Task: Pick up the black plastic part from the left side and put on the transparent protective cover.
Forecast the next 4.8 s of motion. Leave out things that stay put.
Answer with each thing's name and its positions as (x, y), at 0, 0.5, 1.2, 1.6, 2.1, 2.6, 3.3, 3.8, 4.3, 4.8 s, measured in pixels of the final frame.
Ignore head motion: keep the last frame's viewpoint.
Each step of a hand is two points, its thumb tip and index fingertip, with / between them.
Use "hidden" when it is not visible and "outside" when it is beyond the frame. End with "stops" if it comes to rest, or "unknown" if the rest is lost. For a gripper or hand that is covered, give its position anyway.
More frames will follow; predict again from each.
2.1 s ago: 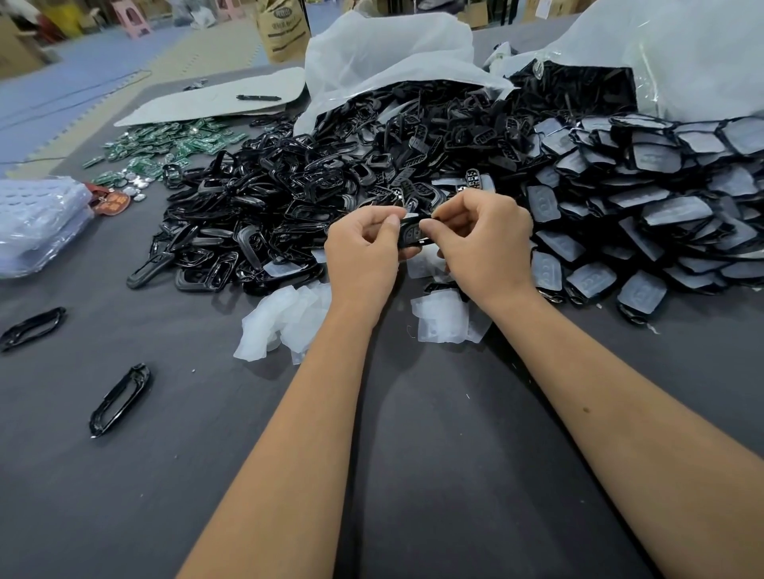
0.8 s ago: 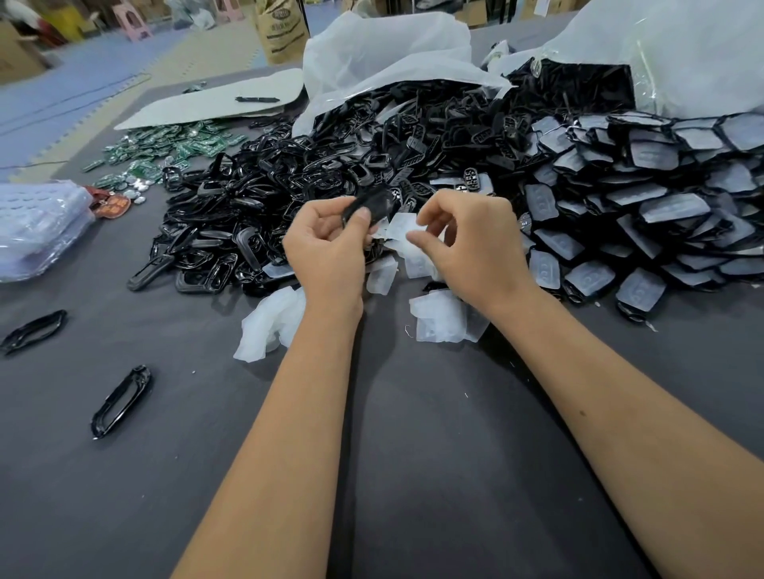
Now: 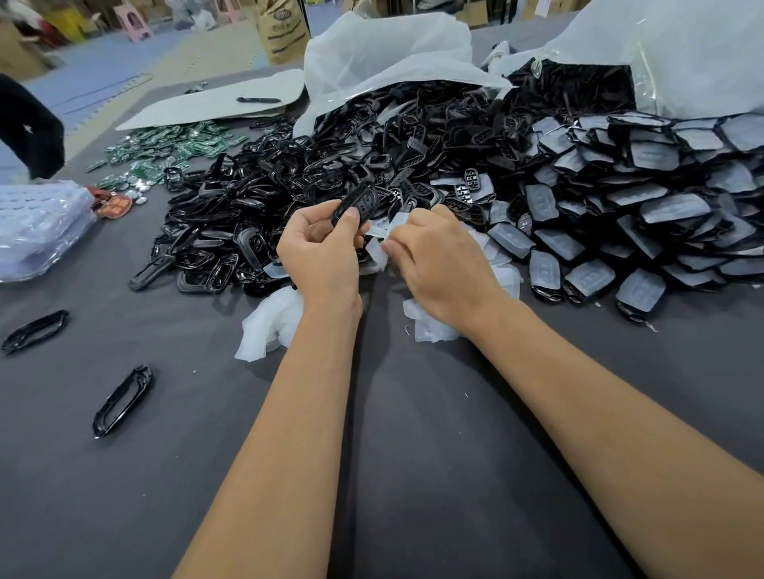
black plastic key fob shell: (355, 204) (346, 203) (381, 206) (382, 208) (390, 219) (384, 220) (396, 222) (397, 222) (403, 221) (410, 218)
translucent protective cover: (377, 252) (376, 269) (426, 202) (419, 214) (447, 213) (411, 210) (401, 219) (399, 221) (404, 220) (409, 218)
left hand: (352, 216)/(341, 209) (344, 214)/(332, 208) (375, 221)/(372, 205) (377, 221)/(373, 209) (384, 229)/(383, 213) (387, 226)/(386, 211) (362, 197)/(395, 211) (371, 206)/(395, 208) (393, 227)/(395, 208) (396, 228)/(403, 208)
right hand: (390, 238)/(394, 252) (366, 269)/(377, 257) (431, 211)/(445, 207) (416, 201)/(414, 191) (427, 198)/(458, 218) (427, 212)/(425, 193) (418, 216)/(416, 218) (415, 222)/(424, 223) (415, 218)/(433, 218) (414, 216)/(435, 226)

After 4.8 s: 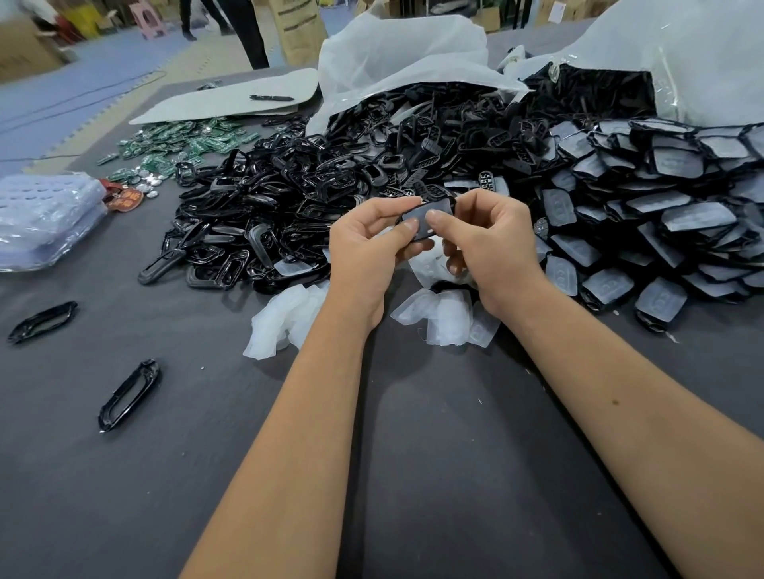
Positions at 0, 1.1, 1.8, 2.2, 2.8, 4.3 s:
black plastic key fob shell: (425, 220) (416, 226) (412, 229) (392, 225) (400, 205) (434, 206)
translucent protective cover: (426, 218) (418, 226) (415, 229) (391, 222) hidden hidden
left hand: (411, 229)/(419, 209) (414, 226)/(413, 216) (411, 235)/(409, 220) (380, 206)/(393, 218) (386, 201)/(398, 201) (419, 205)/(420, 189)
right hand: (429, 217)/(451, 228) (437, 213)/(439, 224) (437, 220)/(436, 221) (411, 230)/(409, 218) (421, 225)/(413, 201) (454, 218)/(453, 193)

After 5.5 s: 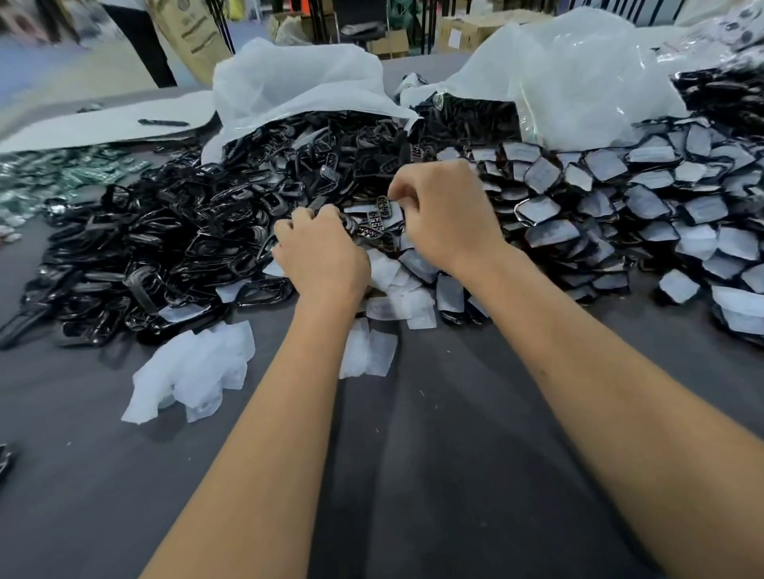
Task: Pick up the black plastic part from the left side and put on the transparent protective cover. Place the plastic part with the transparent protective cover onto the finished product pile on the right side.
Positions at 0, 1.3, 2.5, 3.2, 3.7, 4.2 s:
black plastic key fob shell: hidden hidden hidden (275, 241) (311, 245) (312, 248)
left hand: (338, 246)/(331, 217) (275, 259)/(265, 243) (252, 208)/(234, 256) (266, 260)/(284, 220) (283, 238)/(309, 239) (283, 251)/(305, 237)
right hand: (416, 194)/(392, 190) (328, 232)/(334, 244) (322, 251)/(329, 240) (329, 242)/(333, 237) (335, 240)/(337, 241) (327, 242)/(327, 240)

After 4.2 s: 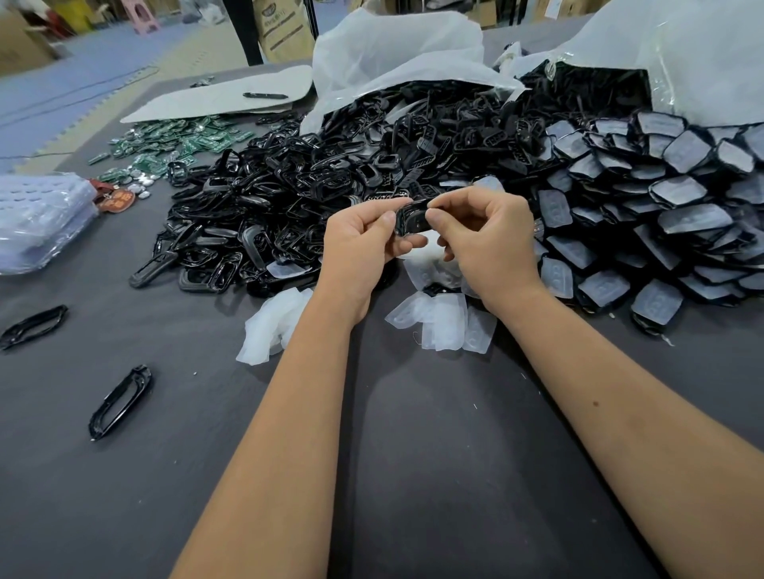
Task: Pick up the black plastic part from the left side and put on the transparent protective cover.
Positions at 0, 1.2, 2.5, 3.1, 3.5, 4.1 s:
black plastic key fob shell: (413, 218) (415, 215) (401, 207) (417, 219) stops
translucent protective cover: (406, 312) (406, 312) (415, 218) (422, 216) stops
left hand: (384, 220)/(406, 208) (406, 229)/(406, 217) (407, 221)/(405, 199) (394, 214)/(418, 200) (414, 220)/(422, 200) (411, 221)/(419, 203)
right hand: (430, 212)/(431, 210) (423, 213)/(443, 208) (427, 208)/(433, 208) (438, 198)/(447, 207) (442, 197)/(451, 209) (435, 204)/(466, 205)

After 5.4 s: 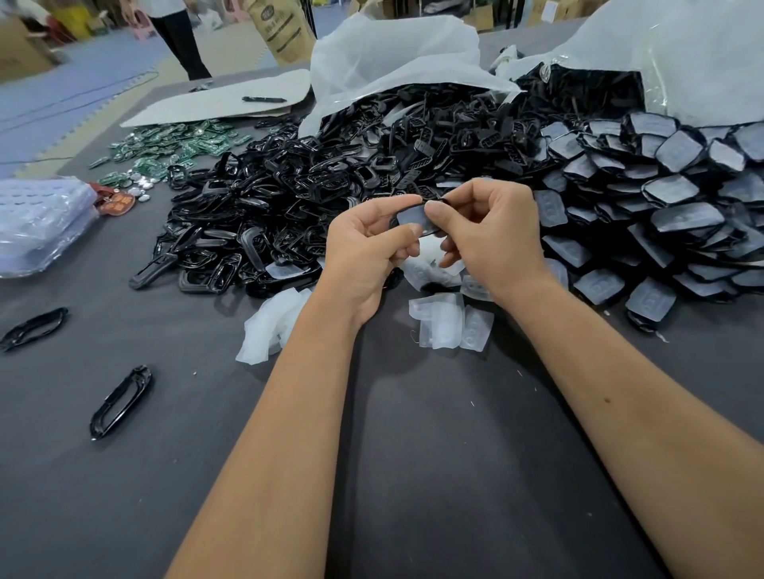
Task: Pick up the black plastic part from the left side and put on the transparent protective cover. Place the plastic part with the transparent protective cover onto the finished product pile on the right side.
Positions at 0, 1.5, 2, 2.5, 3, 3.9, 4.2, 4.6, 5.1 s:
black plastic key fob shell: (415, 220) (407, 203) (403, 206) (402, 205) (540, 138) hidden hidden hidden hidden
small black button insert: hidden (408, 203) (404, 206) (403, 205) (540, 138) hidden hidden hidden hidden
left hand: (416, 235)/(418, 206) (389, 202)/(401, 198) (388, 205)/(400, 202) (387, 203)/(397, 199) (500, 136)/(516, 136) (400, 217)/(400, 195) (380, 225)/(382, 208) (358, 199)/(342, 171) (406, 265)/(405, 246)
right hand: (430, 207)/(441, 217) (426, 216)/(427, 194) (421, 218)/(429, 195) (421, 220)/(429, 189) (580, 149)/(564, 125) (480, 204)/(452, 193) (471, 204)/(446, 186) (449, 185)/(452, 188) (421, 214)/(442, 223)

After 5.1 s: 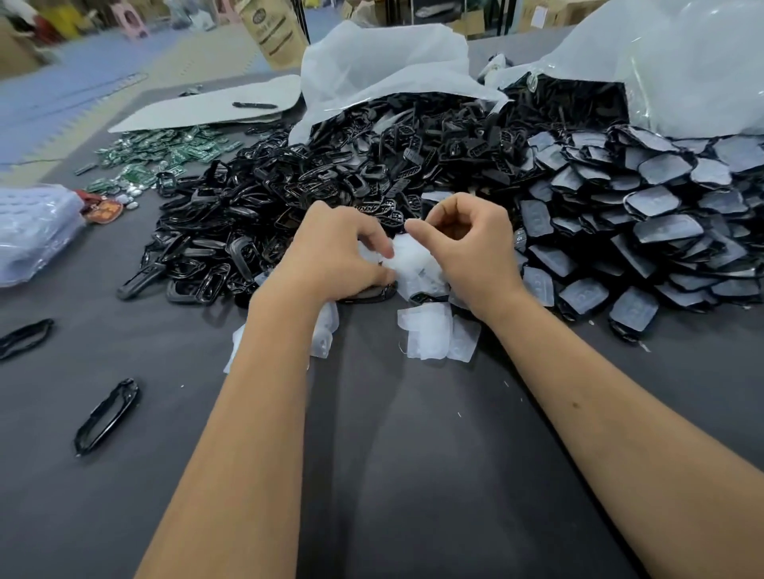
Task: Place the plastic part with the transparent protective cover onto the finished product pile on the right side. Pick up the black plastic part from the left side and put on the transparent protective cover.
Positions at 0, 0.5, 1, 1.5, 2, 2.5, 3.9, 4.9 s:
black plastic key fob shell: (369, 293) (369, 244) (378, 243) (378, 231) (377, 223) (391, 231) (398, 236) (382, 235)
small black button insert: (423, 205) (418, 219) (409, 218) (427, 206) (426, 204) (406, 226) (404, 230) (390, 229)
left hand: (394, 275)/(392, 256) (368, 247)/(365, 232) (358, 216)/(350, 221) (352, 234)/(360, 227) (351, 239)/(357, 226) (362, 246)/(377, 225) (388, 240)/(384, 230) (381, 242)/(382, 222)
right hand: (408, 224)/(429, 233) (417, 231)/(412, 211) (407, 236)/(407, 201) (428, 225)/(424, 198) (433, 217)/(431, 197) (411, 221)/(421, 221) (418, 241)/(435, 235) (417, 217)/(413, 219)

